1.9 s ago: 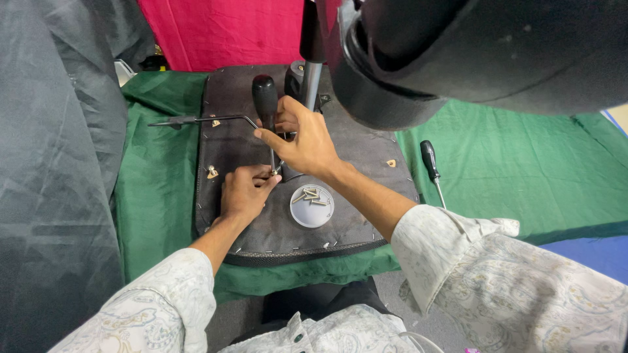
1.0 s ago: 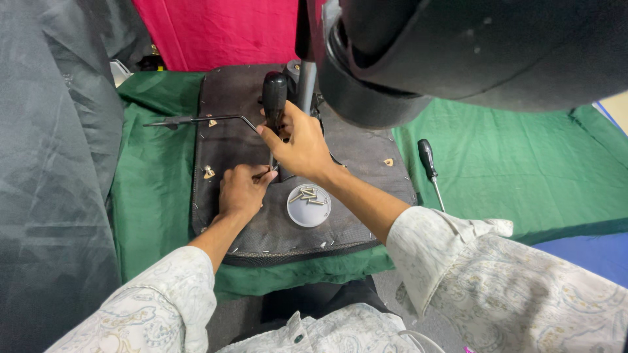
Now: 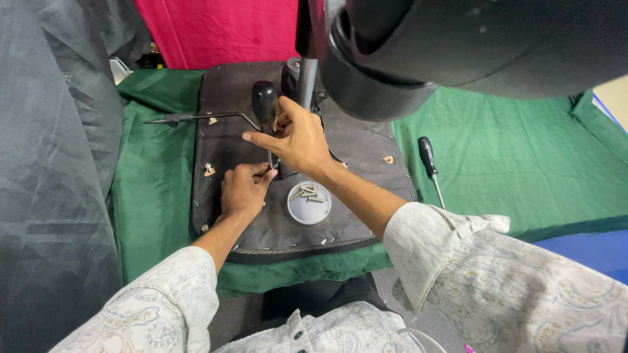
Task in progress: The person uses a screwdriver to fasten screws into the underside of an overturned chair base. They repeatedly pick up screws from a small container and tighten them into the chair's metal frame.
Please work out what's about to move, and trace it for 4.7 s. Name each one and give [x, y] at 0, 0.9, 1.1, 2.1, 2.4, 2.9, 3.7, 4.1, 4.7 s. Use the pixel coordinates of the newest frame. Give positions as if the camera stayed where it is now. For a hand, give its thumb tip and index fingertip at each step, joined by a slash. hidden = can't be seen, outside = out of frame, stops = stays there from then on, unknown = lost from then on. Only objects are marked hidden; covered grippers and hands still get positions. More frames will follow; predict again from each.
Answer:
black-handled flat screwdriver: [267, 118] [274, 112] [276, 111] [333, 130] [337, 156] [344, 173] [393, 166] [405, 173] [407, 193]
silver screw: hidden hidden hidden hidden hidden [293, 192] [373, 182] [386, 193] [392, 222]
left hand: [276, 170]/[271, 163] [275, 173]/[271, 166] [272, 174]/[269, 166] [286, 197]/[288, 185] [292, 203]/[293, 191] [294, 203]/[293, 187] [377, 182]/[369, 176] [389, 194]/[378, 189] [392, 224]/[384, 205]
right hand: [248, 138]/[282, 128] [265, 132]/[270, 126] [259, 131]/[278, 132] [315, 129]/[320, 128] [325, 158]/[326, 167] [326, 177]/[327, 181] [372, 175]/[386, 170] [385, 187]/[391, 180] [395, 216]/[407, 199]

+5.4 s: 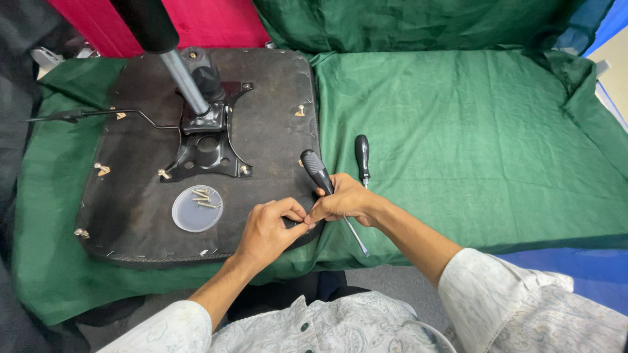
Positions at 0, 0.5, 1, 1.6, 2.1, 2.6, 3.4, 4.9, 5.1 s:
black-handled flat screwdriver: [328, 190] [315, 152] [310, 157] [290, 150] [282, 166] [286, 164] stops
black-handled Phillips screwdriver: [364, 171] [364, 171] [364, 171] [364, 171] [364, 171] [364, 171] [360, 171] [329, 146] [327, 148]
silver screw: [307, 222] [308, 221] [308, 221] [306, 219] [295, 203] [264, 188] [252, 193] [262, 187] [262, 188]
left hand: [311, 226]/[301, 216] [309, 224]/[304, 219] [308, 227]/[305, 218] [309, 224]/[304, 214] [295, 203]/[290, 197] [273, 187]/[260, 180] [351, 177]/[346, 168] [269, 189]/[255, 173] [267, 194]/[259, 179]
right hand: [310, 218]/[324, 193] [303, 159]/[312, 169] [299, 158]/[309, 171] [290, 156]/[284, 148] [275, 168]/[293, 151] [275, 161]/[296, 148] [351, 165]/[358, 162] [320, 143]/[319, 143] [317, 143]/[316, 141]

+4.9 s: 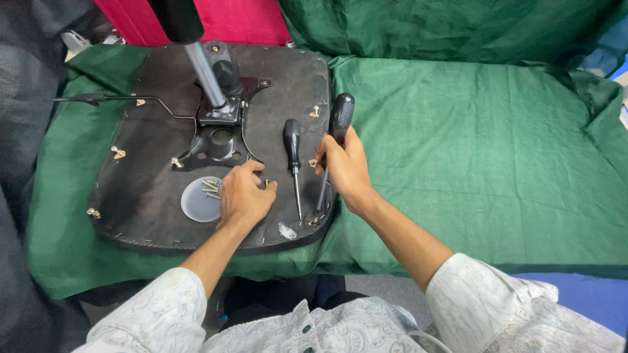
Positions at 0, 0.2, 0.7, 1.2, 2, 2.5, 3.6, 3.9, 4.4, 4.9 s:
black-handled Phillips screwdriver: [334, 145] [330, 148] [300, 145] [271, 140] [288, 141] [297, 147] [328, 153] [324, 164] [325, 171] [329, 175]
silver screw: [267, 182] [267, 183] [247, 177] [209, 193] [220, 185] [230, 174] [308, 216] [309, 219] stops
left hand: [273, 184]/[261, 168] [271, 190]/[265, 174] [248, 181]/[243, 171] [212, 189]/[203, 186] [225, 186]/[222, 181] [232, 176]/[224, 175] [307, 222]/[305, 206] [309, 225]/[308, 211] stops
right hand: [326, 142]/[324, 142] [322, 142]/[321, 140] [296, 138]/[296, 141] [275, 139]/[277, 140] [289, 139]/[290, 139] [296, 143]/[298, 144] [325, 159]/[327, 145] [322, 170]/[320, 159] [321, 177]/[320, 169] [323, 190]/[325, 174]

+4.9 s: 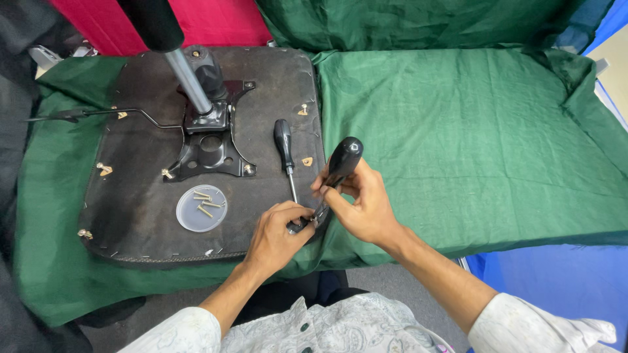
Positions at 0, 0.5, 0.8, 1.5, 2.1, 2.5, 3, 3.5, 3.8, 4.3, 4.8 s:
black-handled Phillips screwdriver: [336, 176] [322, 180] [320, 184] [311, 182] [326, 181] [340, 178] [316, 181] [317, 190] [321, 193] [319, 176] [321, 199]
right hand: [326, 189]/[327, 173] [313, 195]/[314, 167] [300, 195]/[321, 180] [305, 198]/[308, 187] [300, 194]/[317, 179] [324, 195]/[320, 184] [308, 199]/[303, 187] [299, 204]/[317, 202] [291, 200]/[324, 198] [313, 199]/[316, 189] [304, 209]/[330, 207]

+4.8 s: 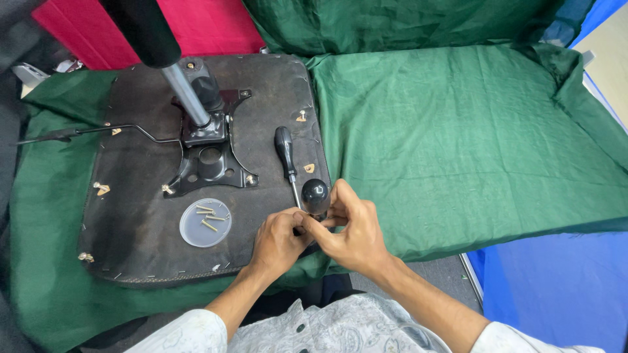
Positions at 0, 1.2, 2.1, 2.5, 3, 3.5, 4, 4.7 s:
black-handled Phillips screwdriver: [316, 206] [313, 208] [317, 182] [316, 186] [340, 148] [336, 153] [336, 172] [312, 200]
left hand: [313, 227]/[310, 221] [309, 227]/[306, 221] [316, 226]/[306, 221] [316, 227]/[306, 221] [320, 240]/[310, 220] [318, 232]/[310, 223] [317, 231]/[313, 224] [312, 229]/[309, 223]
right hand: [300, 217]/[326, 213] [297, 221]/[316, 215] [309, 202]/[304, 186] [299, 203]/[313, 196] [320, 155]/[328, 160] [317, 161]/[320, 161] [317, 186]/[325, 178] [308, 217]/[320, 208]

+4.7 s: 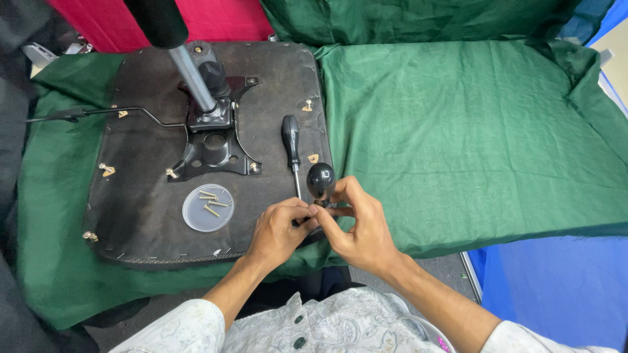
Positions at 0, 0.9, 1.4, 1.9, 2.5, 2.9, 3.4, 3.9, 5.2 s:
black-handled Phillips screwdriver: [321, 190] [292, 147] [294, 161] stops
silver screw: hidden hidden hidden hidden [216, 202] [219, 188] [284, 148] [312, 156] [318, 153]
left hand: [319, 220]/[316, 214] [294, 223]/[286, 202] [276, 225]/[275, 204] [227, 204]/[223, 184] [212, 214]/[202, 206] [221, 195]/[215, 190] [284, 152]/[282, 141] [310, 155]/[305, 148] [315, 158]/[306, 135]
right hand: [317, 207]/[328, 198] [279, 153]/[298, 153] [267, 171]/[286, 169] [259, 171]/[268, 163] [220, 212]/[219, 202] [227, 199]/[223, 190] [288, 151]/[290, 145] [322, 164]/[326, 140] [329, 161]/[328, 146]

